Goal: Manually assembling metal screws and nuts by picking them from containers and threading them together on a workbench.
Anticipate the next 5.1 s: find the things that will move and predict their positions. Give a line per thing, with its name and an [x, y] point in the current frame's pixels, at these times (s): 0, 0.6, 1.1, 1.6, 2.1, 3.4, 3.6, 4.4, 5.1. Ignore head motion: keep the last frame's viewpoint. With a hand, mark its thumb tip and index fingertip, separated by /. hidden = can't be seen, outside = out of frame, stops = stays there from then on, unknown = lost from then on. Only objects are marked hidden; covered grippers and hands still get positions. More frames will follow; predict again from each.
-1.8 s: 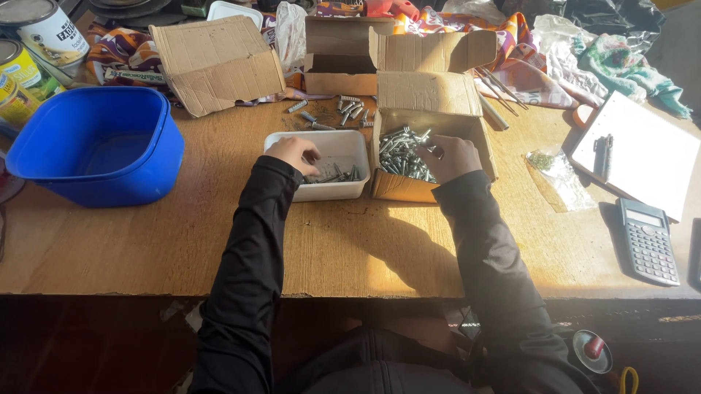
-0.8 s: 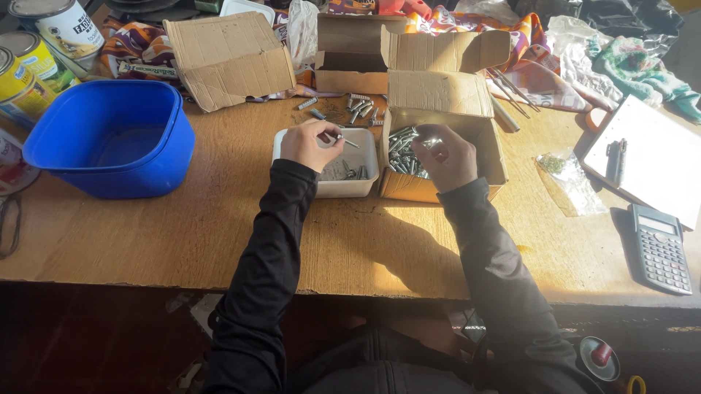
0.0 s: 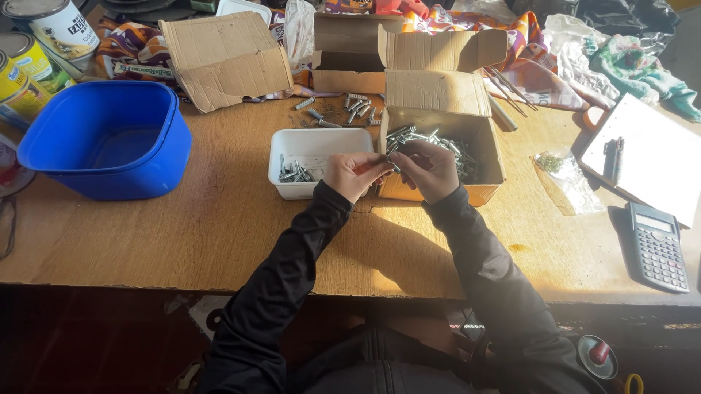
silver metal screw: [387, 160] [396, 155] [398, 152] [399, 152] [435, 139] hidden hidden hidden hidden
silver metal screw: hidden hidden hidden hidden hidden [396, 144] [398, 149] [402, 159] [441, 151]
left hand: [392, 167]/[390, 155] [392, 161]/[394, 159] [390, 161]/[397, 166] [386, 155]/[397, 168] [297, 166]/[304, 170] [401, 154]/[397, 148] [402, 157]/[399, 154] [405, 166]/[401, 160] [334, 162]/[341, 147]
right hand: [392, 157]/[394, 151] [402, 149]/[402, 145] [406, 148]/[399, 140] [407, 147]/[400, 140] [427, 148]/[430, 139] [399, 150]/[402, 138] [395, 154]/[399, 141] [400, 146]/[402, 142] [430, 153]/[433, 149]

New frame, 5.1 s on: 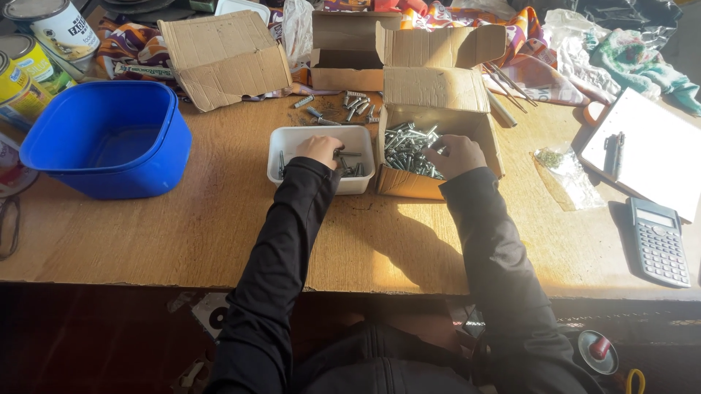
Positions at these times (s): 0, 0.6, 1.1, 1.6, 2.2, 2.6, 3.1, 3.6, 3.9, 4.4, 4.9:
silver metal screw: hidden [343, 140] [392, 149] [396, 155] [402, 150] [394, 150] [400, 155] [400, 150] [393, 158] [413, 153] hidden
left hand: [334, 162]/[340, 146] [342, 145]/[344, 138] [399, 162]/[388, 129] [395, 160]/[396, 156] [402, 167]/[406, 156] [398, 161]/[396, 151] [401, 166]/[400, 159] [397, 161]/[396, 154] [393, 161]/[388, 153] [344, 149]/[346, 142] [329, 157]/[343, 150]
right hand: [429, 151]/[433, 148] [427, 135]/[426, 121] [400, 148]/[402, 137] [395, 148]/[401, 142] [403, 149]/[395, 134] [395, 154]/[401, 137] [398, 149]/[403, 144] [388, 159]/[396, 145] [385, 160]/[390, 151] [398, 156]/[400, 149] [436, 155]/[436, 147]

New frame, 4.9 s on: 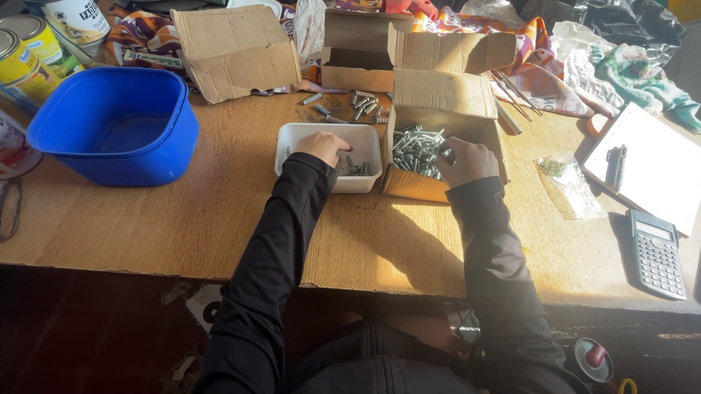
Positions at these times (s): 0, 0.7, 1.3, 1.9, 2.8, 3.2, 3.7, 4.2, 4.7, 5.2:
silver metal screw: hidden [362, 137] [375, 136] [396, 154] [435, 144] [445, 142] hidden hidden hidden hidden
silver metal screw: hidden hidden hidden hidden hidden hidden [370, 132] [401, 154] [403, 160] [403, 149]
left hand: [334, 156]/[348, 149] [361, 144]/[359, 136] [382, 146]/[373, 135] [386, 149]/[387, 153] [302, 154]/[308, 147] [305, 152]/[312, 153] [363, 146]/[359, 126] [401, 161]/[397, 150] [401, 166]/[401, 155] [400, 163]/[396, 150]
right hand: [442, 159]/[442, 150] [441, 162]/[441, 154] [412, 150]/[408, 140] [395, 159]/[397, 145] [421, 144]/[426, 132] [436, 141]/[441, 134] [446, 133]/[446, 120] [404, 157]/[407, 147] [407, 153]/[407, 147] [400, 161]/[402, 146]

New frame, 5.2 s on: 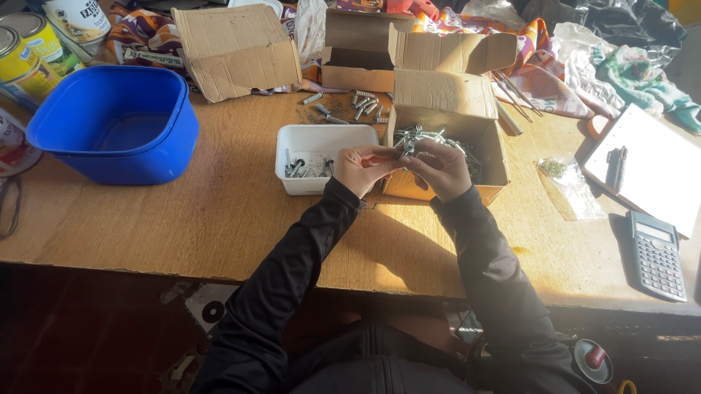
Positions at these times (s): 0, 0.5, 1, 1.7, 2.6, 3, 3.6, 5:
silver metal screw: [406, 149] [408, 158] [422, 142] hidden hidden hidden hidden hidden
left hand: [403, 163]/[400, 150] [396, 162]/[392, 147] [334, 128]/[335, 117] [318, 158]/[330, 162] [390, 150]/[402, 135] [402, 158]/[396, 151] stops
right hand: [403, 161]/[405, 145] [402, 160]/[409, 150] [414, 145]/[422, 141] [465, 140]/[469, 133] [393, 160]/[395, 149] [405, 149]/[402, 139] [402, 153]/[402, 148] [396, 166]/[398, 154]

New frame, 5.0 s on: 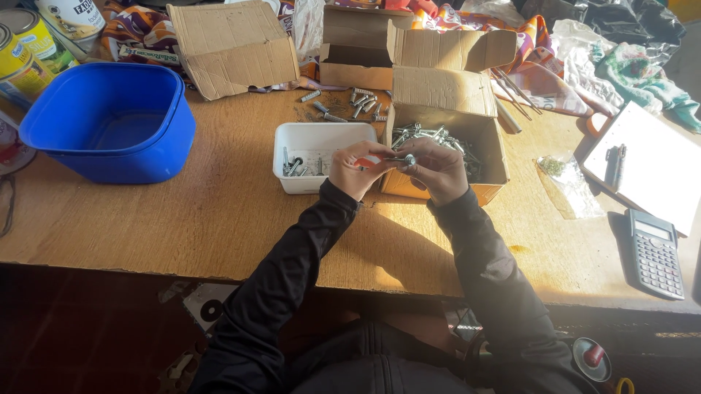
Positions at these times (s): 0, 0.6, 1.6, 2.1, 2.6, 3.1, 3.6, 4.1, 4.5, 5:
silver metal screw: [404, 160] [388, 160] hidden hidden hidden hidden hidden hidden hidden hidden
silver metal screw: hidden hidden hidden hidden [360, 132] [402, 151] [409, 156] [420, 158] [417, 156] [419, 145]
left hand: [401, 161]/[397, 152] [397, 156]/[390, 156] [292, 150]/[287, 141] [299, 150]/[303, 156] [365, 138]/[360, 128] [413, 161]/[400, 135] [416, 163]/[412, 159] [419, 165]/[416, 164] [417, 161]/[419, 160] [415, 157]/[423, 162]
right hand: [397, 165]/[399, 154] [393, 171]/[391, 161] [494, 141]/[490, 134] [465, 132]/[464, 126] [420, 143]/[428, 131] [409, 151]/[411, 145] [408, 148]/[409, 139] [417, 143]/[415, 132] [414, 149]/[414, 145] [411, 147]/[416, 145]

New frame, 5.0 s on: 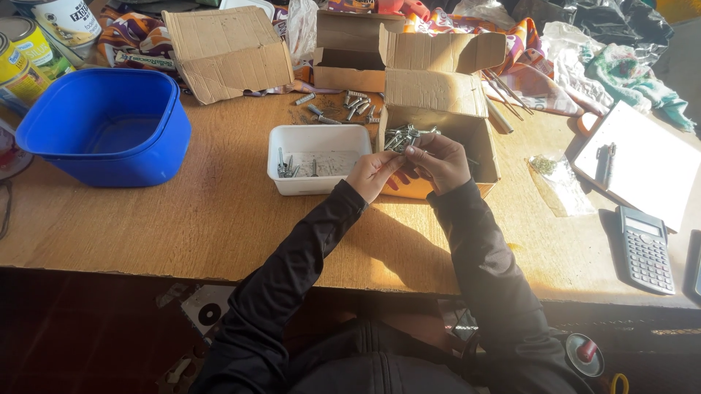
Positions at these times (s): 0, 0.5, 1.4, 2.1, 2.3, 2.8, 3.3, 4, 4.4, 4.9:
silver metal screw: hidden hidden hidden [392, 124] [391, 123] [398, 140] [400, 141] [458, 127] hidden hidden
left hand: [406, 159]/[415, 163] [324, 192]/[321, 165] [324, 164]/[329, 165] [394, 135]/[390, 125] [395, 133]/[389, 125] [410, 150]/[394, 136] [408, 153]/[393, 139] [333, 172]/[341, 166] [327, 171]/[334, 171] [321, 155]/[326, 158]
right hand: [403, 149]/[408, 147] [470, 148]/[480, 134] [359, 192]/[357, 192] [387, 158]/[383, 149] [405, 148]/[400, 141] [401, 147]/[405, 139] [408, 145]/[405, 136] [456, 136]/[460, 127] [457, 133]/[462, 119] [414, 143]/[416, 135]

